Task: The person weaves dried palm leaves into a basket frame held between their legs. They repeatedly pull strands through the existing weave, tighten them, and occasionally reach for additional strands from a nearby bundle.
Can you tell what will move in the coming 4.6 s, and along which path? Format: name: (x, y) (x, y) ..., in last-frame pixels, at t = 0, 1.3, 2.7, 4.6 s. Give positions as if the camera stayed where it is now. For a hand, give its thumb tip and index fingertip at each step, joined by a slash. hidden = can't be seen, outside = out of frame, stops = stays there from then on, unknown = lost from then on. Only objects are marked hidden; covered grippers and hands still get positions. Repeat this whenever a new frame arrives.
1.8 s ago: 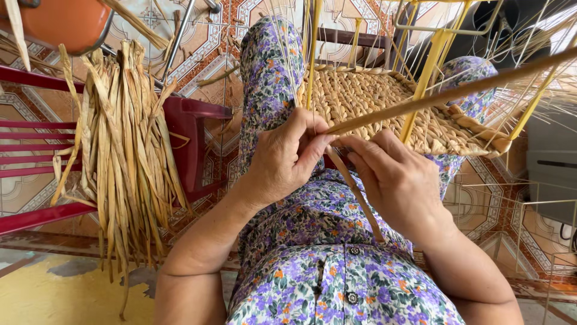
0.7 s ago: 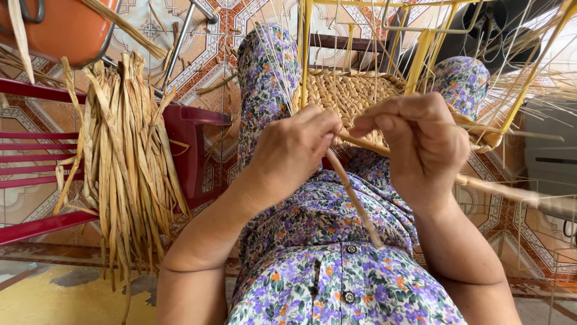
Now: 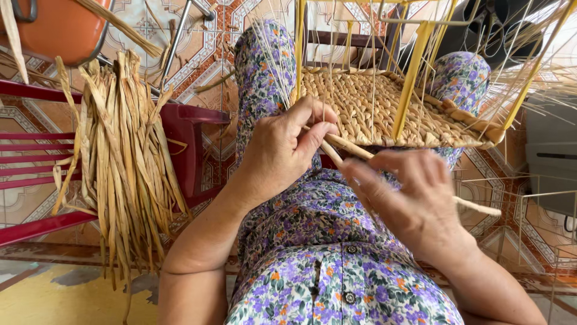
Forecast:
woven basket with yellow wire frame: (383, 104) (453, 94) (442, 105) (467, 77)
long dried leaf strand: (406, 176) (480, 174) (466, 186) (505, 144)
short dried leaf strand: (341, 164) (431, 132) (429, 139) (522, 119)
left hand: (331, 123)/(330, 118) (473, 98)/(478, 96) (427, 116)/(423, 109) (151, 129)/(155, 129)
right hand: (371, 183)/(358, 165) (509, 126)/(534, 120) (492, 143)/(509, 145) outside

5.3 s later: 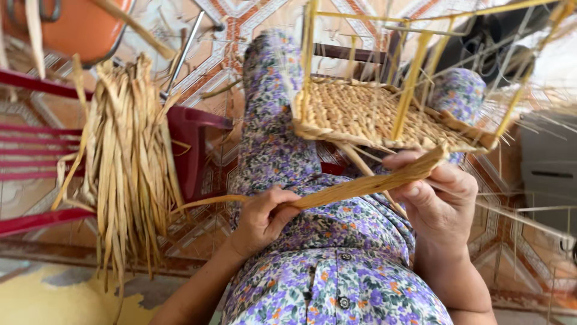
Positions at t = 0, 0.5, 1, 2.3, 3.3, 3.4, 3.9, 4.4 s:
woven basket with yellow wire frame: (379, 110) (387, 113) (380, 115) (373, 116) (357, 116) stops
long dried leaf strand: (368, 172) (398, 188) (404, 204) hidden (457, 146) (431, 182) (474, 172) (385, 162)
wide dried leaf strand: (347, 190) (510, 215) (478, 200) (472, 207) (360, 177) (351, 175) (384, 197) (394, 206)
left hand: (298, 210)/(297, 197) (348, 161)/(347, 143) (368, 144)/(372, 134) (347, 159)/(350, 154) (335, 148)/(331, 143) (330, 153)/(328, 137) (348, 147)/(342, 146) (346, 153)/(350, 140)
right hand: (405, 186)/(396, 164) outside (464, 199)/(479, 182) (353, 153)/(365, 138) (349, 146)/(364, 149) (335, 152)/(358, 153) (402, 167)/(390, 161) (391, 164)/(411, 164)

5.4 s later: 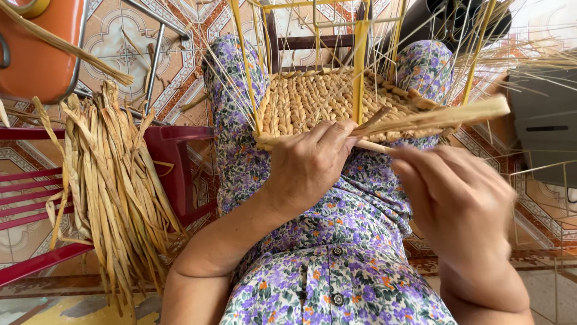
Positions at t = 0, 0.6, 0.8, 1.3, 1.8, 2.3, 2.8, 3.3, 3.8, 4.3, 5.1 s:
woven basket with yellow wire frame: (338, 104) (333, 105) (331, 104) (337, 107) (339, 110) (342, 110) (340, 120) (342, 113) (349, 116) (353, 121) (362, 113)
long dried leaf strand: (383, 150) (358, 154) (360, 157) (359, 155) (375, 159) (375, 165) (384, 177) (394, 189) (386, 197) (403, 191) (427, 152)
wide dried leaf strand: (433, 117) (450, 34) (427, 60) (307, 86) (291, 41) (317, 37) (280, 33) (297, 12) (334, 64) (490, 172) (450, 178)
left hand: (355, 144)/(348, 126) (338, 128)/(329, 131) (339, 124)/(331, 133) (313, 120)/(307, 107) (338, 148)/(349, 126) (346, 132)/(308, 102) (355, 176)/(347, 137) (355, 161)/(354, 136) (356, 160)/(354, 135) (358, 159)/(357, 138) (369, 159)/(390, 145)
right hand: (397, 150)/(401, 139) (365, 123)/(366, 115) (370, 121)/(370, 84) (368, 132)/(382, 122) (382, 123)/(388, 110) (402, 122)/(396, 110) (412, 136)/(405, 127) (410, 178)/(403, 159) (413, 191)/(400, 175) outside (468, 158)/(465, 149)

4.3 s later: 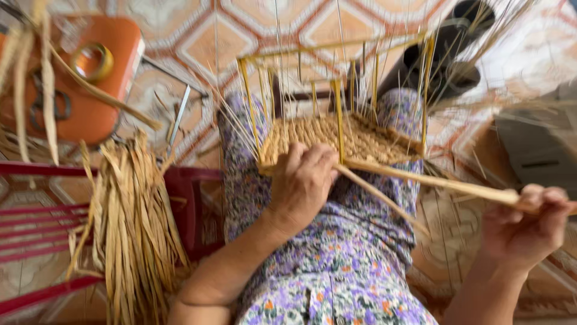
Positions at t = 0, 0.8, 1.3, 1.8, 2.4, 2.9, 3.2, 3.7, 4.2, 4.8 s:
woven basket with yellow wire frame: (332, 140) (336, 138) (332, 131) (332, 135) (344, 137) stops
long dried leaf strand: (379, 197) (392, 163) (404, 170) (393, 136) (432, 171) (415, 168) (415, 188) hidden hidden hidden
wide dried leaf strand: (460, 187) (408, 179) (375, 187) (394, 199) (399, 187) (384, 194) (424, 164) (437, 166) (434, 175) (464, 150)
left hand: (338, 170)/(335, 153) (346, 168)/(361, 156) (360, 166)/(361, 160) (362, 161)/(359, 151) (375, 158)/(379, 151) (373, 162)/(370, 155) (384, 173)/(386, 160) (382, 171)/(380, 158) (382, 171)/(382, 162) (389, 158)/(385, 152)
right hand: (562, 207)/(545, 209) (418, 161)/(413, 153) (362, 164)/(366, 148) (394, 156)/(390, 158) (415, 167)/(426, 161) (392, 205)/(392, 187) (445, 167)/(447, 155) (385, 174)/(388, 159) (394, 164)/(395, 153) (436, 165)/(423, 164)

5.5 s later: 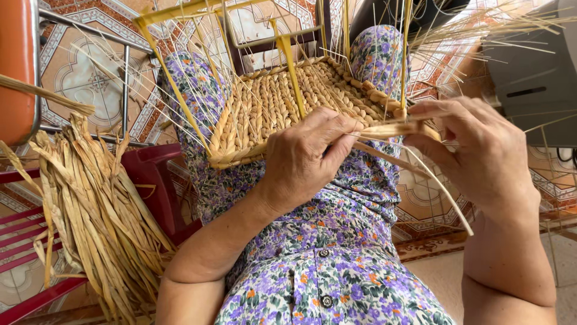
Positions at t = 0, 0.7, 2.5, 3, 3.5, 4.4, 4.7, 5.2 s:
woven basket with yellow wire frame: (298, 101) (297, 102) (256, 115) (256, 115) (256, 115) (256, 115) (260, 123) (262, 122)
long dried leaf strand: (388, 158) hidden (348, 128) (348, 128) (348, 128) (348, 128) (350, 140) (353, 134)
wide dried leaf strand: (397, 129) (379, 148) (330, 167) (330, 167) (330, 167) (330, 167) (330, 167) (346, 171)
thick dried leaf strand: hidden hidden hidden hidden (30, 185) (408, 184) (439, 206) (375, 227)
left hand: (357, 134)/(356, 127) (351, 141)/(355, 134) (77, 167)/(74, 165) (102, 191)/(95, 197) (44, 208)/(52, 202) (275, 205)/(276, 184) (312, 162)/(312, 138) (324, 156)/(325, 137)
right hand: (410, 140)/(418, 116) (406, 158)/(395, 162) unknown

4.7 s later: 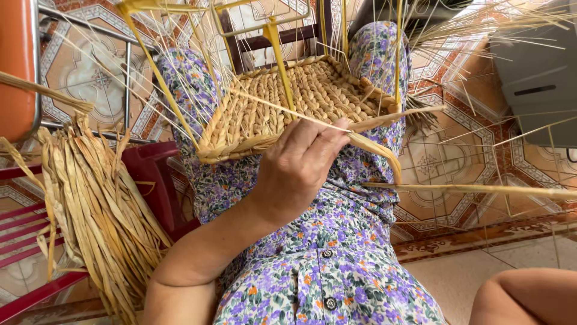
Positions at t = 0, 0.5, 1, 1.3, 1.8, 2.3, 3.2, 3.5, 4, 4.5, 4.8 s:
woven basket with yellow wire frame: (293, 101) (296, 99) (298, 97) (301, 98) (304, 97) (307, 92) (307, 93) (304, 92) (297, 95) (300, 94) (291, 95)
long dried leaf strand: (397, 116) (398, 110) (388, 113) (411, 114) (411, 114) (418, 102) (422, 102) (423, 102) (429, 98) hidden hidden
wide dried leaf strand: (383, 152) (394, 147) (399, 150) (372, 139) (380, 135) (404, 145) (411, 126) (413, 119) (411, 115) (419, 142) (405, 139)
thick dried leaf strand: (487, 190) (416, 212) (419, 211) (416, 212) (411, 221) (423, 203) (426, 221) (376, 149) (492, 64) (477, 136) (497, 72)
left hand: (346, 144)/(349, 117) (359, 138)/(365, 116) (359, 145)/(343, 120) (348, 157)/(328, 134) (359, 156)/(349, 138) (363, 129)/(368, 108) (364, 126)/(362, 118) (370, 118)/(360, 107) (376, 117)/(369, 109) (364, 127)/(371, 116) (377, 107)/(376, 107)
right hand: (496, 146)/(493, 117) (392, 128)/(391, 113) (391, 127)/(398, 115) (384, 151)/(387, 140) (365, 169)/(372, 145) (397, 122)/(404, 112) (377, 124)/(390, 114) (379, 166)/(387, 149) (412, 120)/(413, 113) (384, 94)/(394, 89) (479, 111)/(454, 117)

